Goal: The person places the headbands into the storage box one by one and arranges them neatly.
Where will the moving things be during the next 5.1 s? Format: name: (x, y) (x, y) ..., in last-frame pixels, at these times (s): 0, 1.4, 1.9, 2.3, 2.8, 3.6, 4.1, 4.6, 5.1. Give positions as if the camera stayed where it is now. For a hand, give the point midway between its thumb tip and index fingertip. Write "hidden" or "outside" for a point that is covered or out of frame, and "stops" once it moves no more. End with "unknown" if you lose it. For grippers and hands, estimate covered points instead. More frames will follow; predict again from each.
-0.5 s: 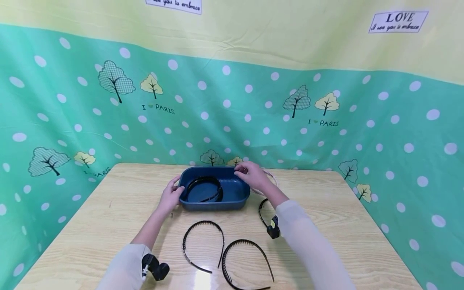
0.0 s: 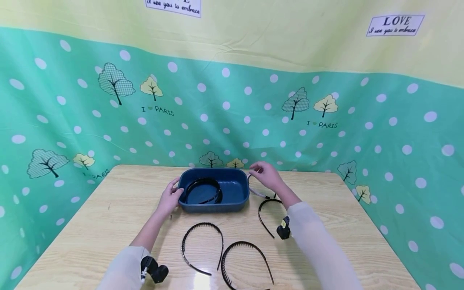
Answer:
right hand: (247, 171) (275, 178) (274, 182) (273, 185) (273, 187) (273, 190) (273, 191) (277, 192) (279, 192)

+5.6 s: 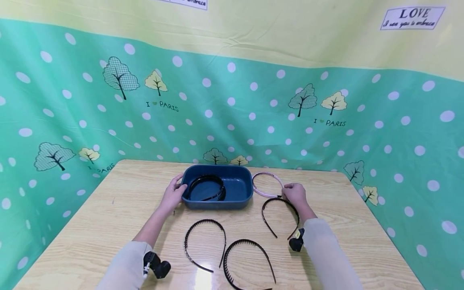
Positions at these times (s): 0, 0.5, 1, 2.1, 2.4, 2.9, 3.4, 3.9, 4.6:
pink toothed headband: (268, 184) (268, 185) (267, 184) (267, 175) (268, 172) (271, 171) (266, 169) (258, 171) (243, 174)
right hand: (283, 190) (282, 189) (280, 188) (280, 178) (283, 175) (286, 173) (282, 172) (273, 173) (257, 175)

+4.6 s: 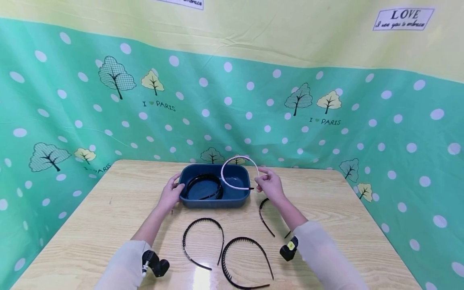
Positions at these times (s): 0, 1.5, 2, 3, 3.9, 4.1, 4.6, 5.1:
pink toothed headband: (240, 172) (222, 177) (220, 179) (209, 180) (203, 181) (202, 181) (201, 183) (201, 185)
right hand: (254, 174) (234, 179) (231, 180) (221, 180) (214, 181) (213, 181) (210, 184) (209, 193)

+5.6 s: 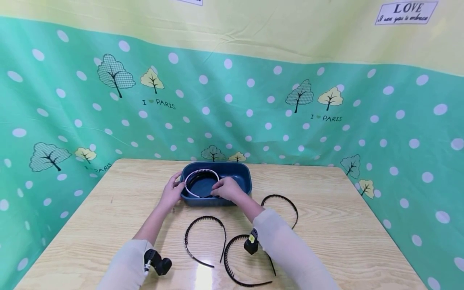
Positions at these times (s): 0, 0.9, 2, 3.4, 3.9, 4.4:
right hand: (208, 192) (216, 185) (226, 179) (250, 176) (258, 181) (265, 184)

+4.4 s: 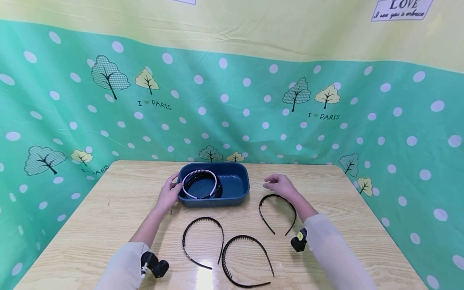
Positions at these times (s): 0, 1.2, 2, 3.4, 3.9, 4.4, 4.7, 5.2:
black toothed headband: (278, 212) (278, 212) (279, 211) (279, 209) (279, 205) (279, 200) (278, 199) (277, 193)
right hand: (263, 184) (277, 189) (281, 197) (285, 197) (287, 194) (288, 189) (287, 188) (287, 183)

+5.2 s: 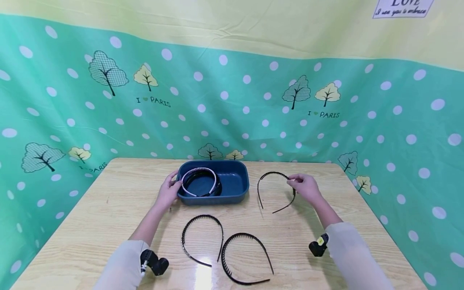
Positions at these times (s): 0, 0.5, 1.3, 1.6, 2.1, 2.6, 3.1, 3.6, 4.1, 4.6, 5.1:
black toothed headband: (276, 191) (273, 183) (261, 177) (257, 176) (250, 171) (243, 170) (236, 168) (231, 168) (226, 169) (219, 170) (214, 171)
right hand: (287, 181) (285, 174) (273, 168) (268, 166) (262, 162) (255, 161) (248, 160) (243, 160) (238, 161) (232, 162) (226, 164)

